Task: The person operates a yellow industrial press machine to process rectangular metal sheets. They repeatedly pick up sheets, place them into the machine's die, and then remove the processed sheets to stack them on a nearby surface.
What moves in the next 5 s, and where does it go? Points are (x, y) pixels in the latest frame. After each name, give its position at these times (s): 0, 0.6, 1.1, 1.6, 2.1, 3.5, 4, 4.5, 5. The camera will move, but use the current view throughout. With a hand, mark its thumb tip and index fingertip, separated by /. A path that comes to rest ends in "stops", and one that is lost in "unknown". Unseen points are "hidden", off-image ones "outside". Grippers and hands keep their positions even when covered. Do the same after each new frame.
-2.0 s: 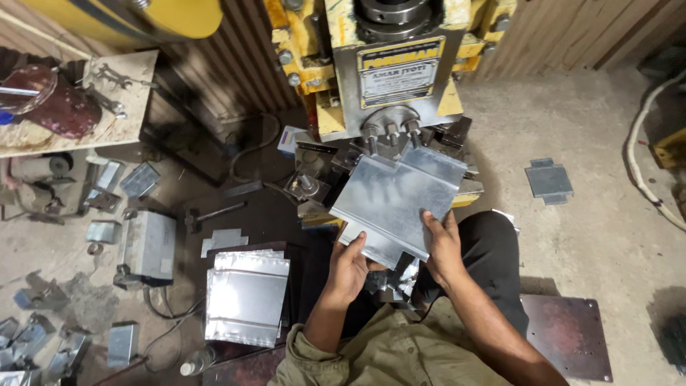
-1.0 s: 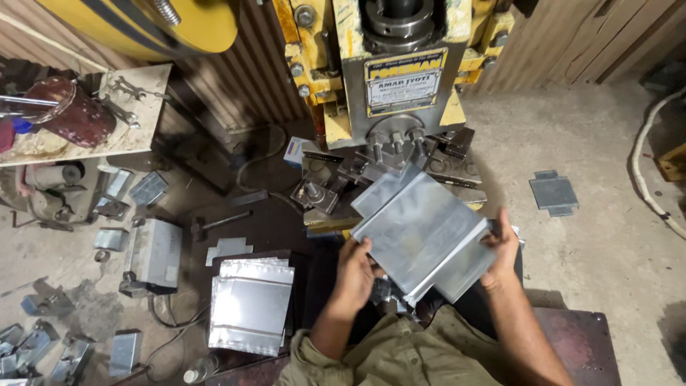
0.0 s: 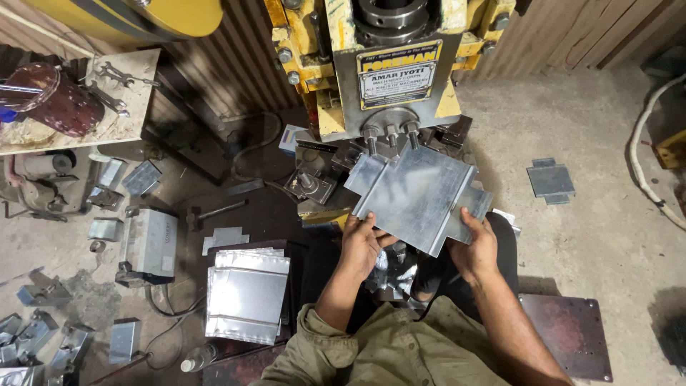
ribbed metal sheet: (416, 198) (482, 220) (587, 206) (515, 224) stops
ribbed metal sheet: (247, 297) (247, 297) (273, 285) (236, 257) (340, 252) (385, 199) (371, 212) (394, 226) (426, 223)
left hand: (371, 215)/(372, 209) (296, 267)/(288, 264) (282, 296)/(276, 294) (193, 297)/(188, 296) (302, 265)/(300, 254) (369, 254)/(361, 231) (367, 250)/(365, 232) (311, 231)/(345, 217) (373, 230)/(371, 216)
right hand: (465, 210)/(460, 203) (549, 243)/(544, 221) (613, 248)/(611, 245) (531, 237)/(529, 240) (384, 306)/(374, 278) (436, 221)/(420, 216) (435, 217)/(421, 212) (443, 233)/(440, 223) (511, 218)/(483, 208)

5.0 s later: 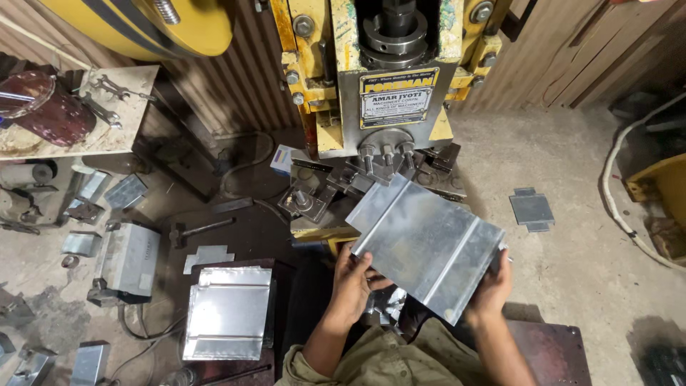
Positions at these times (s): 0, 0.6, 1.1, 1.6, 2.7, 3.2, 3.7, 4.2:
ribbed metal sheet: (424, 247) (421, 224) (417, 225) (416, 224) (401, 264) (394, 232) (395, 226) (394, 278)
left hand: (368, 256)/(366, 242) (365, 238)/(367, 233) (365, 238)/(366, 237) (364, 239)/(368, 235) (346, 299)/(346, 284) (362, 263)/(358, 245) (361, 256)/(360, 240) (336, 268)/(349, 260)
right hand: (500, 250)/(473, 239) (458, 235)/(450, 232) (459, 236)/(449, 232) (458, 236)/(452, 233) (472, 267)/(430, 260) (416, 247)/(419, 234) (417, 239)/(419, 228) (444, 258)/(426, 259)

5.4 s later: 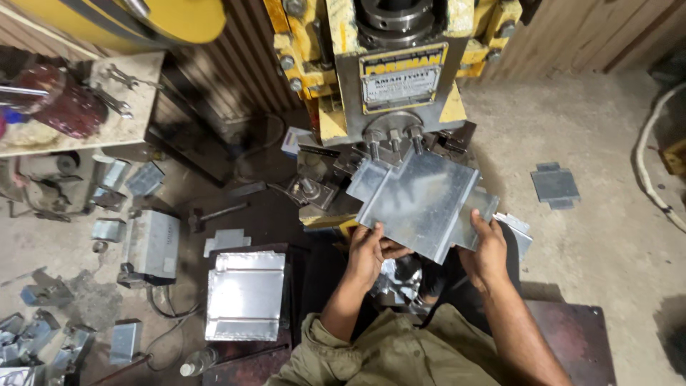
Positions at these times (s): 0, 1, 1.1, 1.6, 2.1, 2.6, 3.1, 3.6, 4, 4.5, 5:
ribbed metal sheet: (419, 204) (617, 201) (613, 208) (534, 252) stops
ribbed metal sheet: (245, 297) (249, 291) (252, 289) (250, 279) (359, 248) (417, 246) (372, 264) (407, 255) (398, 228) (401, 221) (399, 235)
left hand: (378, 223)/(385, 226) (285, 296)/(269, 282) (285, 296)/(272, 282) (232, 300)/(225, 288) (307, 267)/(305, 249) (363, 234)/(367, 219) (389, 260)/(429, 263) (384, 247)/(423, 246) (343, 248)/(345, 241) (334, 264)/(333, 259) (297, 241)/(300, 234)
right hand: (476, 212)/(469, 205) (654, 259)/(654, 249) (645, 252)/(641, 246) (544, 291)/(537, 288) (457, 273)/(436, 254) (443, 277)/(442, 259) (430, 290)/(435, 265) (434, 291)/(431, 281) (425, 252)/(423, 240) (425, 238)/(423, 228) (430, 253)/(430, 237)

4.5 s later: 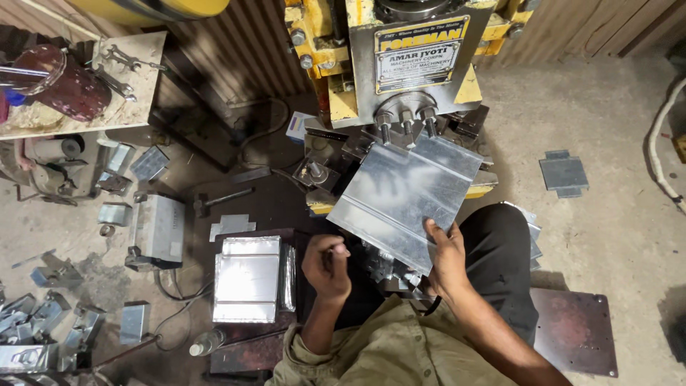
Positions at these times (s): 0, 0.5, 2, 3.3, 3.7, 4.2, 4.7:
ribbed metal sheet: (406, 200) (401, 214) (434, 191) (406, 195) (409, 195) (408, 209) (422, 208)
left hand: (339, 245)/(337, 240) (301, 222)/(305, 215) (374, 205)/(377, 197) (371, 231)/(366, 208) (373, 229)/(368, 204) (331, 223)/(354, 214) (379, 230)/(376, 214)
right hand: (430, 221)/(427, 210) (434, 235)/(434, 219) (470, 215)/(457, 212) (442, 213)/(441, 199) (443, 211)/(442, 198) (453, 218)/(448, 204) (496, 223)/(474, 208)

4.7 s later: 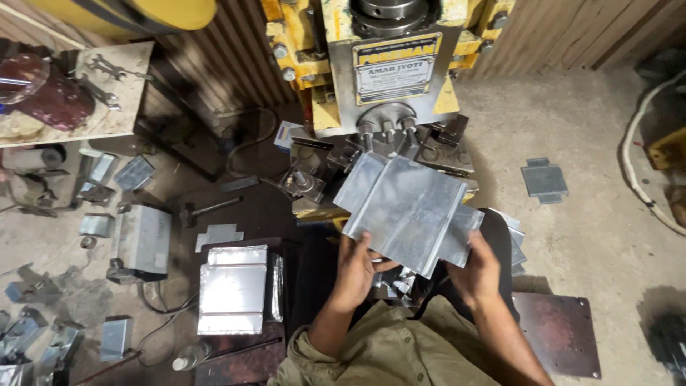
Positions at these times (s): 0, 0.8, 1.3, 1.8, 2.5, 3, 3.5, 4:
ribbed metal sheet: (406, 214) (411, 196) (413, 196) (413, 192) (563, 197) hidden hidden hidden
ribbed metal sheet: (233, 291) (233, 291) (233, 291) (233, 291) (233, 291) (233, 291) (233, 280) (243, 277)
left hand: (365, 237)/(362, 221) (363, 213)/(367, 211) (365, 212)/(368, 211) (364, 207)/(367, 206) (333, 236)/(351, 231) (279, 270)/(277, 266) (244, 276)/(207, 272) (261, 278)/(222, 279)
right hand: (477, 229)/(457, 215) (465, 209)/(461, 199) (467, 207)/(462, 198) (465, 202)/(460, 192) (599, 257)/(598, 241) (536, 246)/(529, 234) (528, 224)/(526, 213) (419, 236)/(421, 222)

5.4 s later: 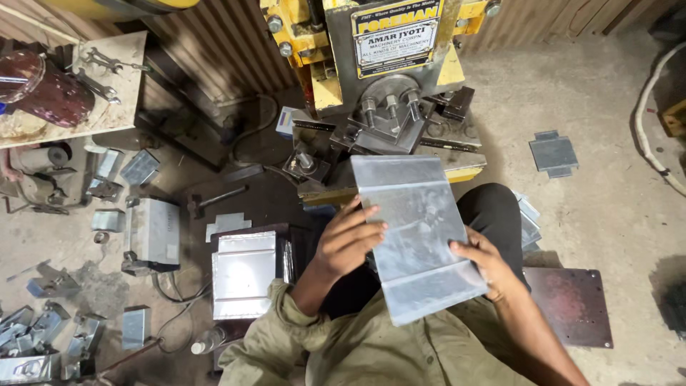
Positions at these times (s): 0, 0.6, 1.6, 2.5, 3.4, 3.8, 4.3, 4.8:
ribbed metal sheet: (416, 236) (399, 182) (396, 201) (430, 170) (421, 213) (399, 187) (402, 175) (404, 201)
left hand: (382, 234)/(381, 237) (323, 226)/(329, 215) (317, 194)/(325, 183) (364, 187)/(376, 188) (346, 214)/(357, 201) (360, 235)/(356, 211) (360, 218)/(358, 194) (321, 205)/(351, 194)
right hand: (454, 244)/(443, 224) (418, 208)/(428, 189) (433, 219)/(436, 198) (469, 189)/(467, 181) (493, 181)/(464, 187) (433, 215)/(433, 196) (436, 190)/(439, 174) (448, 201)/(446, 188)

